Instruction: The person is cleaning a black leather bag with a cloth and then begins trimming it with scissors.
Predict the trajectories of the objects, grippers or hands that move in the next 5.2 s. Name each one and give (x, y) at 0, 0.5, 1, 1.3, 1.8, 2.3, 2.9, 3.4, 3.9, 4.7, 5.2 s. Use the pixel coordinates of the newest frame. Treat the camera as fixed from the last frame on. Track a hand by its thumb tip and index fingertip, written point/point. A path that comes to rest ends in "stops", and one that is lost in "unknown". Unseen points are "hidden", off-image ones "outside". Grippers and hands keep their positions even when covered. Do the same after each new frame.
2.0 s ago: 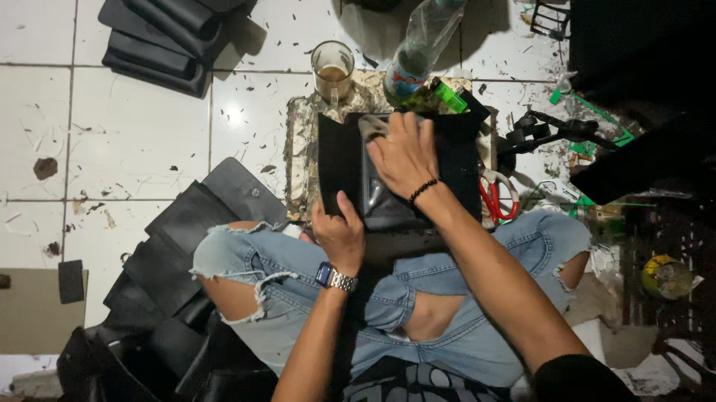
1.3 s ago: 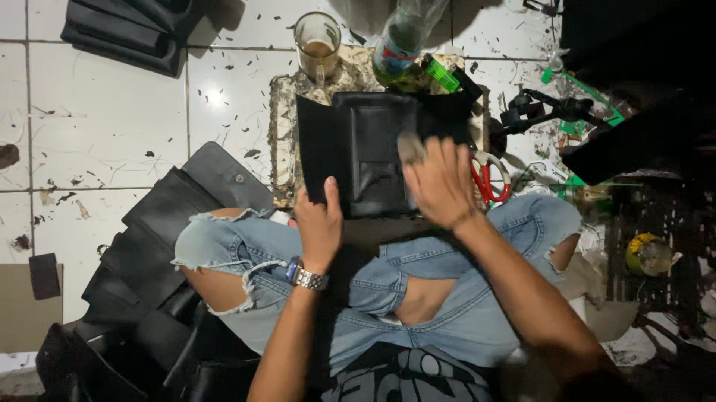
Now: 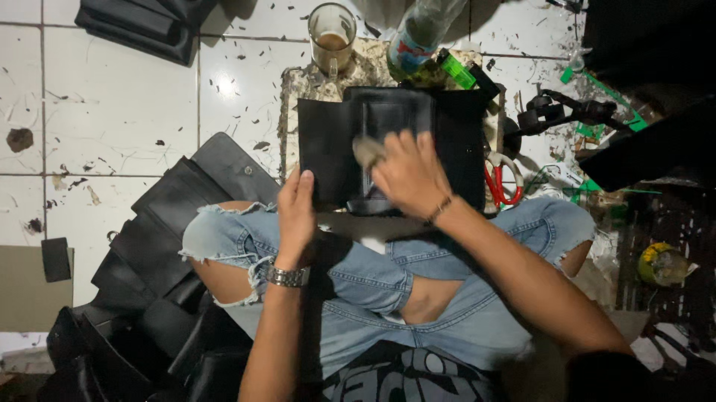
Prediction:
black leather bag: (389, 151) (389, 151) (391, 155) (394, 155) (392, 155) (391, 156) (392, 155) (394, 157) (386, 147) (434, 157) (424, 161)
beige cloth: (368, 152) (326, 165) (325, 104) (310, 106) (339, 179) (363, 149) (363, 111) (403, 202) (426, 150) (443, 221) (452, 188)
left hand: (310, 179)/(315, 166) (302, 171)/(312, 161) (311, 204)/(301, 192) (312, 205)/(305, 196) (310, 203)/(306, 187) (310, 205)/(306, 190) (307, 205)/(305, 190) (306, 204)/(303, 191) (306, 204)/(300, 192) (415, 211)/(409, 187) (418, 202)/(414, 168)
right hand: (371, 176)/(393, 181) (334, 190)/(359, 189) (327, 134)/(345, 142) (311, 130)/(331, 138) (348, 198)/(370, 198) (375, 169)/(392, 170) (360, 131)/(372, 144) (400, 228)/(417, 239) (423, 178)/(439, 188) (473, 239)/(461, 224) (444, 214)/(451, 226)

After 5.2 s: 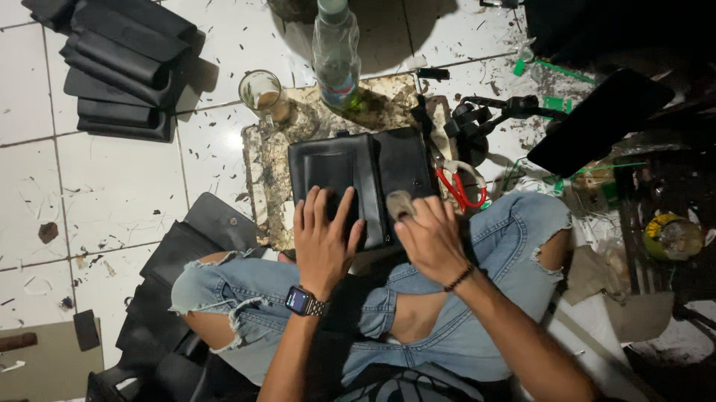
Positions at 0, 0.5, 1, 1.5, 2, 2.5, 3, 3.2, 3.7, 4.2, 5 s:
black leather bag: (360, 188) (359, 186) (360, 192) (344, 193) (341, 195) (348, 199) (354, 194) (355, 193) (354, 204) (348, 218) (331, 222)
beige cloth: (401, 205) (392, 204) (410, 173) (365, 171) (357, 162) (416, 268) (373, 238) (363, 238) (449, 237) (462, 257) (375, 204)
left hand: (363, 226)/(351, 196) (365, 224)/(353, 194) (370, 231)/(345, 196) (284, 229)/(271, 200) (283, 227)/(271, 196) (353, 253)/(313, 201) (312, 255)/(303, 195) (315, 250)/(305, 195) (364, 251)/(326, 204) (316, 253)/(329, 230) (299, 247)/(312, 244)
right hand: (395, 231)/(409, 241) (389, 230)/(404, 237) (406, 198)/(423, 206) (366, 198)/(386, 208) (364, 187)/(384, 192) (429, 286)/(438, 306) (378, 261)/(398, 265) (364, 262)/(387, 268) (458, 246)/(450, 236) (483, 266)/(452, 247) (365, 241)/(379, 238)

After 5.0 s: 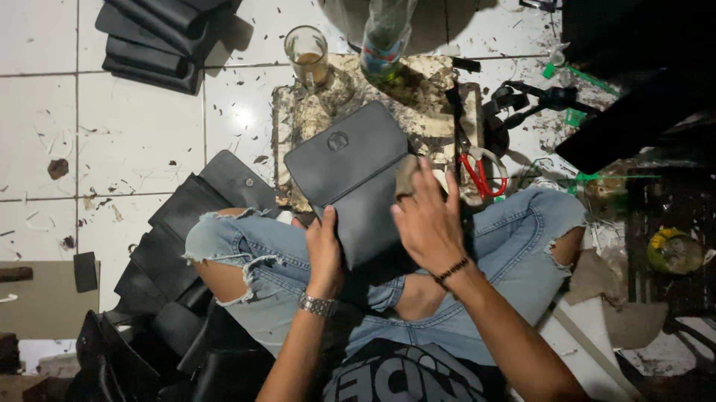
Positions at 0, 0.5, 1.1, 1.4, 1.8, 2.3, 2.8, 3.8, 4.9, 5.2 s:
black leather bag: (360, 188) (363, 187) (364, 190) (367, 188) (367, 187) (372, 186) (369, 192) (375, 190) (372, 182) (365, 182)
beige cloth: (407, 175) (364, 169) (344, 128) (306, 144) (318, 141) (340, 163) (404, 124) (436, 166) (393, 189) (407, 125)
left hand: (327, 206)/(337, 207) (316, 218)/(340, 231) (324, 220)/(342, 237) (327, 222)/(344, 238) (325, 220)/(344, 233) (324, 224)/(347, 232) (324, 220)/(342, 232) (343, 217)/(348, 220) (357, 232)/(363, 252) (358, 234)/(364, 255)
right hand: (394, 209)/(404, 210) (354, 213)/(367, 198) (326, 173)/(355, 167) (310, 178)/(324, 174) (318, 179)/(333, 168) (329, 203)/(353, 189) (383, 158)/(404, 168) (432, 196)/(444, 198) (385, 223)/(386, 207) (377, 169)/(402, 144)

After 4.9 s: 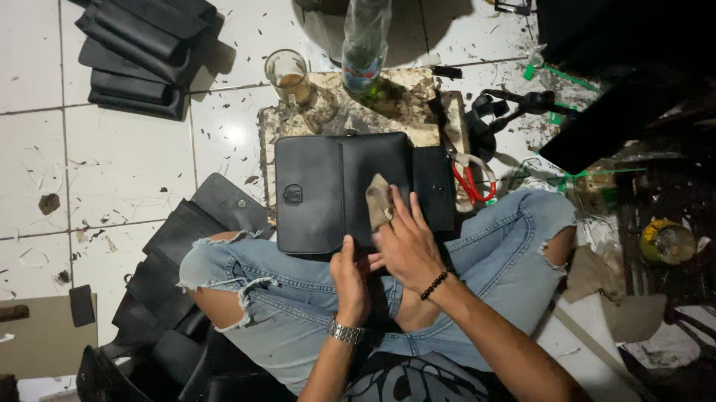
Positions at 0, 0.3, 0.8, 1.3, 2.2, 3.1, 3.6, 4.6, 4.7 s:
black leather bag: (360, 193) (353, 193) (356, 194) (354, 196) (340, 188) (339, 184) stops
beige cloth: (379, 200) (389, 136) (368, 134) (345, 147) (378, 138) (343, 213) (356, 232) (386, 119) (386, 128)
left hand: (349, 244)/(356, 263) (350, 245)/(357, 265) (347, 248)/(357, 267) (349, 248)/(357, 268) (356, 245)/(357, 260) (349, 251)/(357, 263) (344, 251)/(355, 262) (399, 202)/(374, 154) (397, 199)/(367, 153)
right hand: (374, 234)/(374, 218) (362, 181)/(386, 154) (350, 191)/(363, 148) (335, 195)/(358, 175) (367, 176)/(382, 179) (338, 269)/(358, 240) (365, 261)/(372, 256) (386, 157)/(382, 146) (391, 175)/(378, 158)

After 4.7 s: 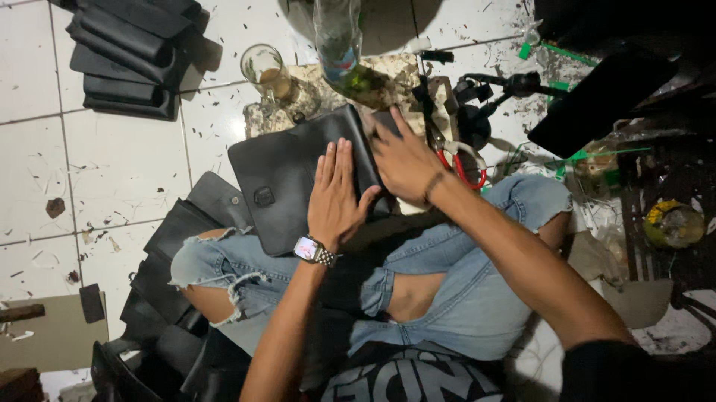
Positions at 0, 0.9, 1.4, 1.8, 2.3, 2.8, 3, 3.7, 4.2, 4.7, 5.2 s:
black leather bag: (321, 179) (315, 176) (316, 177) (320, 178) (321, 180) (359, 193) (364, 192) (356, 187) (360, 185) (362, 188) (369, 183)
beige cloth: (370, 123) (368, 114) (418, 148) (396, 170) (454, 226) (466, 223) (471, 199) (334, 181) (303, 197) (300, 245) (290, 196)
left hand: (382, 196)/(350, 151) (386, 192)/(349, 150) (384, 188)/(349, 149) (388, 195)/(359, 149) (336, 210)/(352, 185) (330, 241)/(300, 239) (336, 241)/(323, 249) (332, 248)/(338, 247) (340, 253)/(337, 256) (309, 262)/(325, 255) (340, 256)/(334, 256)
right hand: (378, 171)/(365, 154) (364, 143)/(370, 136) (406, 176)/(413, 171) (396, 203)/(396, 190) (470, 242)/(458, 247) (439, 219)/(436, 200) (438, 204)/(452, 187) (328, 220)/(351, 206) (296, 235)/(316, 212) (294, 291)/(310, 253) (275, 237)/(296, 209)

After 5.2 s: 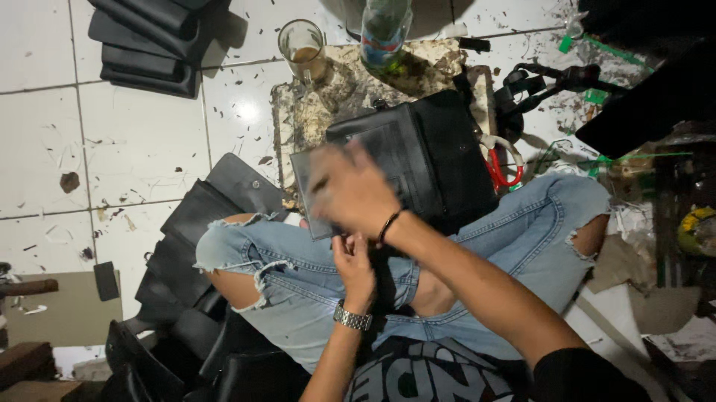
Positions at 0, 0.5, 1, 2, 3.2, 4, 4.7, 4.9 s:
black leather bag: (397, 170) (392, 174) (393, 173) (412, 211) (409, 186) (398, 184) (403, 186) (423, 182)
beige cloth: (321, 179) (390, 124) (450, 251) hidden (421, 268) (403, 205) (432, 239) (484, 275)
left hand: (363, 244)/(357, 243) (362, 235)/(354, 230) (360, 238)/(353, 236) (363, 236)/(356, 264) (371, 227)/(386, 236) (380, 216)/(393, 226) (388, 215)/(385, 239) (390, 212)/(390, 235)
right hand: (305, 220)/(326, 193) (386, 154)/(391, 144) (458, 257)/(460, 278) (434, 284)/(423, 283) (427, 290)/(439, 292) (400, 233)/(421, 245) (442, 254)/(453, 264) (488, 272)/(492, 282)

